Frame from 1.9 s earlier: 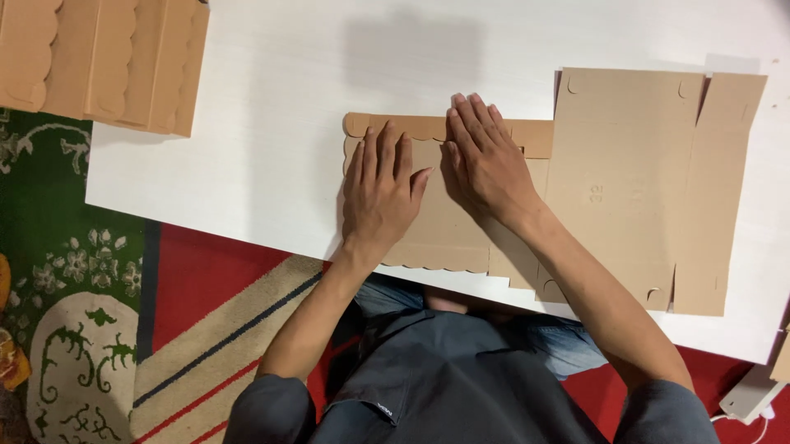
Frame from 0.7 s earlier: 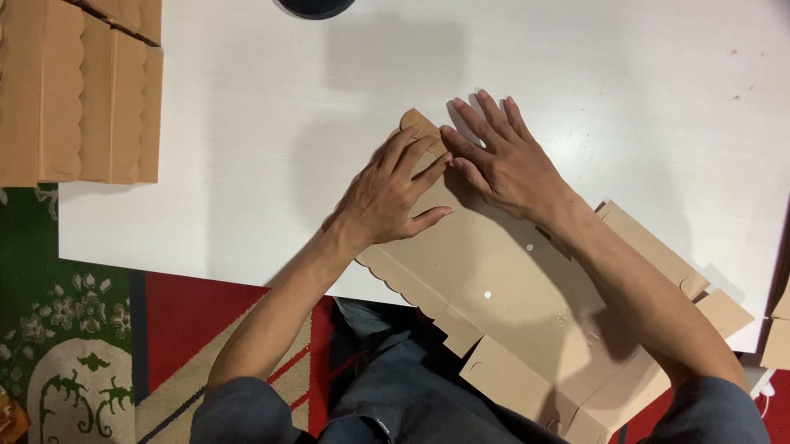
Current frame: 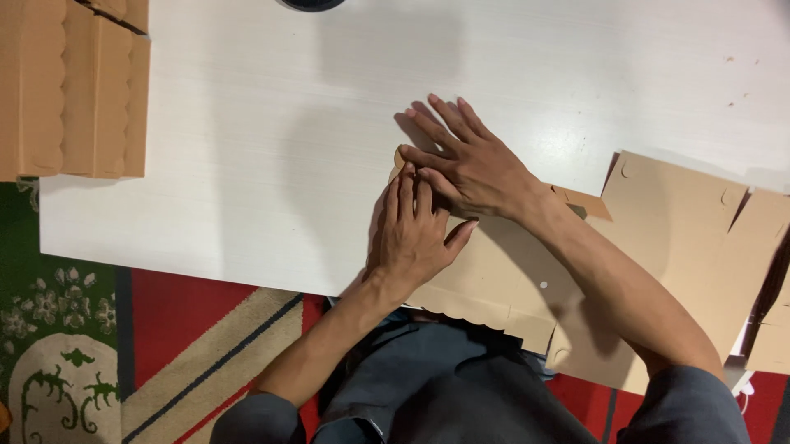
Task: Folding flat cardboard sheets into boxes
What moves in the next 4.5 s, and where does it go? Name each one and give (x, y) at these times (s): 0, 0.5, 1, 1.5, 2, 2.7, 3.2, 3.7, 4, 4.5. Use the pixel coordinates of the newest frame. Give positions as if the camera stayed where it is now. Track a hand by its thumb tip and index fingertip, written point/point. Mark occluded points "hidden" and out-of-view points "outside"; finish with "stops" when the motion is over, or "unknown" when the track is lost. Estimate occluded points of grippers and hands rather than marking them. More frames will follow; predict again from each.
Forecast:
flat brown cardboard box blank: (590, 265) (585, 245) (580, 243) (580, 245) (582, 245) (582, 246) (571, 227) (571, 228) (574, 220) (573, 220)
left hand: (475, 222)/(441, 195) (463, 223)/(428, 203) (461, 223)/(427, 195) (461, 220)/(430, 187) (430, 203)/(397, 163) (425, 199)/(408, 158) (404, 182)/(384, 145) (405, 182)/(387, 146) (432, 193)/(426, 154) (445, 203)/(433, 154)
right hand: (423, 174)/(402, 151) (415, 182)/(394, 163) (405, 176)/(381, 161) (436, 180)/(409, 163) (444, 182)/(418, 163) (444, 180)/(417, 160) (481, 208)/(466, 180) (509, 204)/(514, 173) (511, 193)/(527, 155) (500, 197)/(512, 151)

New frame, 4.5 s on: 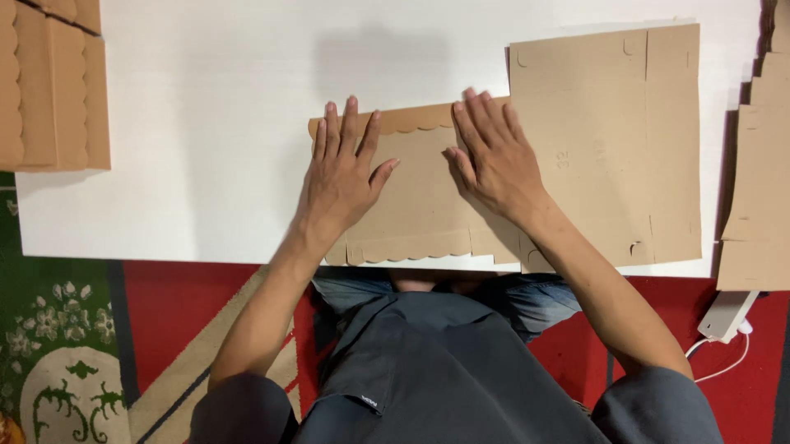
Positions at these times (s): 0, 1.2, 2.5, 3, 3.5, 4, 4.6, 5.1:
flat brown cardboard box blank: (521, 160) (524, 138) (545, 59) (539, 36) (539, 38) (535, 36) (539, 31) (541, 29)
left hand: (398, 161)/(379, 114) (390, 193)/(403, 174) (464, 148)/(473, 106) (452, 144)/(447, 102) (408, 140)/(413, 106) (415, 145)/(417, 107) (457, 130)/(482, 90) (462, 133)/(483, 91)
right hand: (450, 148)/(455, 102) (475, 233)/(468, 175) (470, 150)/(473, 113) (467, 136)/(465, 103) (434, 136)/(436, 96) (440, 136)/(436, 105) (479, 128)/(479, 96) (493, 125)/(493, 97)

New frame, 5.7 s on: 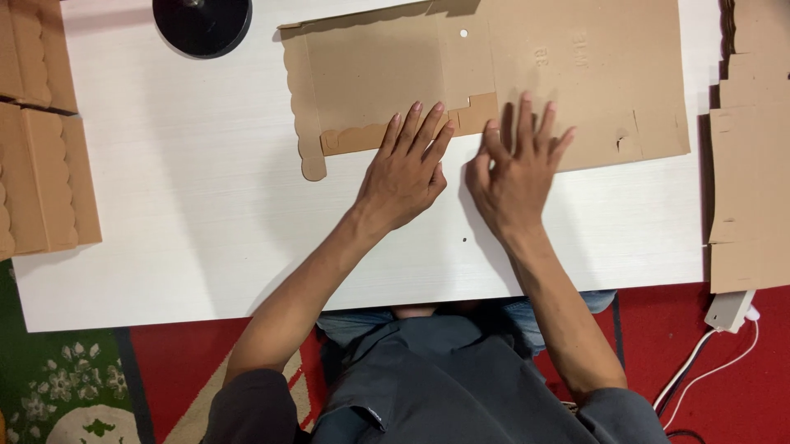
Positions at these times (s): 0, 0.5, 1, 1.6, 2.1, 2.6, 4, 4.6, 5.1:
flat brown cardboard box blank: (500, 65) (502, 69) (497, 72) (497, 70) (498, 71) (497, 71) (488, 82) stops
left hand: (438, 166)/(453, 124) (438, 165)/(444, 126) (364, 190)/(351, 157) (414, 187)/(401, 146) (399, 186)/(383, 145) (381, 200)/(374, 159) (359, 201)/(349, 160) (377, 205)/(373, 161) (411, 201)/(410, 156)
right hand: (483, 149)/(479, 126) (447, 162)/(443, 131) (448, 162)/(441, 133) (447, 161)/(440, 131) (446, 161)/(439, 131) (446, 161)/(439, 133) (441, 176)/(432, 146) stops

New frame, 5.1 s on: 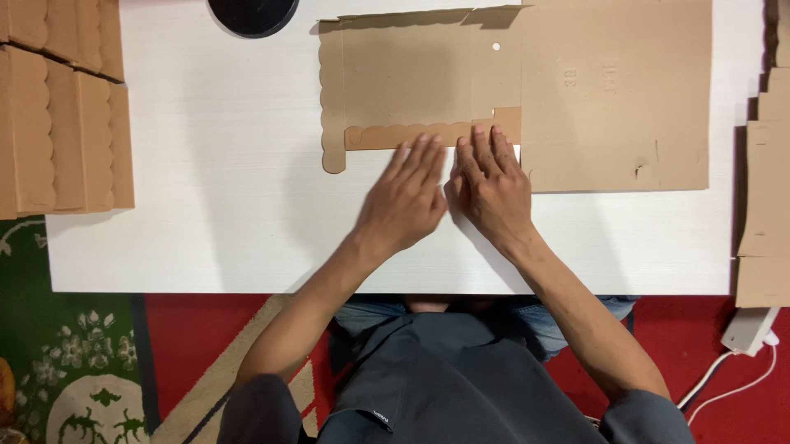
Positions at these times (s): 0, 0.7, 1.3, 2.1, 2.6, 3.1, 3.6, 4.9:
left hand: (437, 189)/(440, 145) (460, 182)/(470, 141) (461, 180)/(469, 140) (384, 177)/(380, 141) (405, 178)/(403, 141) (412, 182)/(416, 145) (425, 189)/(422, 146) (351, 144)/(360, 135)
right hand: (463, 168)/(459, 139) (478, 162)/(473, 139) (516, 153)/(511, 138) (478, 163)/(472, 141) (434, 170)/(436, 134) (467, 162)/(462, 138) (451, 166)/(449, 137) (450, 164)/(453, 140)

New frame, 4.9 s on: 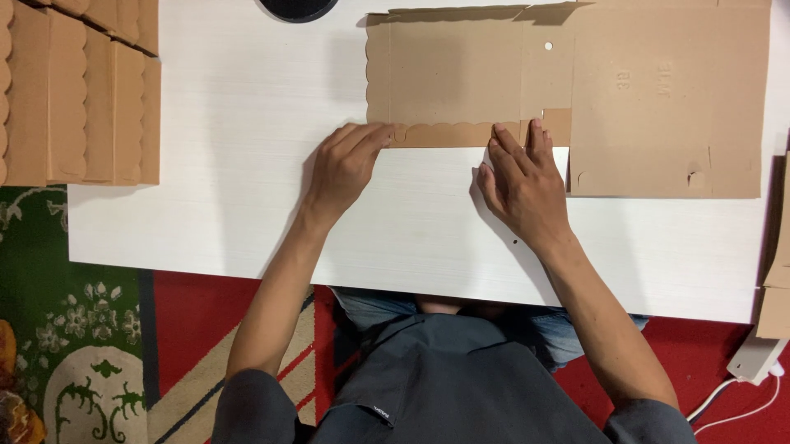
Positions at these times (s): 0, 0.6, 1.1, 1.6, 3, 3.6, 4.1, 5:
flat brown cardboard box blank: (579, 81) (588, 87) (599, 95) (593, 93) (592, 89) stops
left hand: (385, 140)/(395, 132) (402, 172)/(411, 157) (417, 182)/(426, 160) (406, 192)/(405, 162) (447, 202)/(449, 163) (467, 210)/(465, 155) (433, 202)/(425, 175) (438, 181)/(414, 155)
right hand: (481, 168)/(487, 144) (487, 172)/(492, 150) (456, 188)/(463, 155) (458, 189)/(458, 157) (457, 188)/(453, 155) (464, 190)/(469, 154) (486, 185)/(488, 152) (489, 182)/(488, 152)

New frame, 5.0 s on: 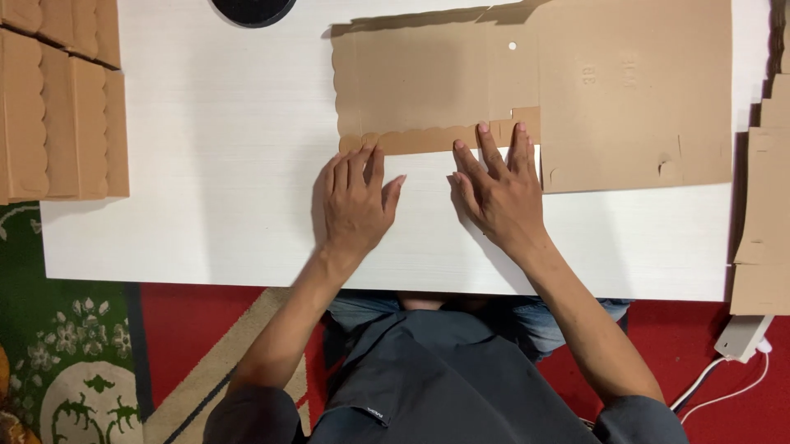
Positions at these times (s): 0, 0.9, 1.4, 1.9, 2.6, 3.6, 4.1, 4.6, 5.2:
left hand: (406, 177)/(382, 152) (436, 154)/(389, 145) (438, 144)/(394, 106) (444, 159)/(408, 102) (457, 156)/(406, 100) (459, 149)/(408, 97) (450, 145)/(398, 84) (448, 149)/(392, 81) (460, 154)/(397, 76)
right hand: (458, 175)/(455, 146) (449, 175)/(449, 144) (440, 170)/(443, 140) (448, 186)/(449, 153) (452, 182)/(459, 148) (459, 176)/(468, 140) (467, 161)/(490, 128) (487, 141)/(561, 85) (487, 142)/(571, 77)

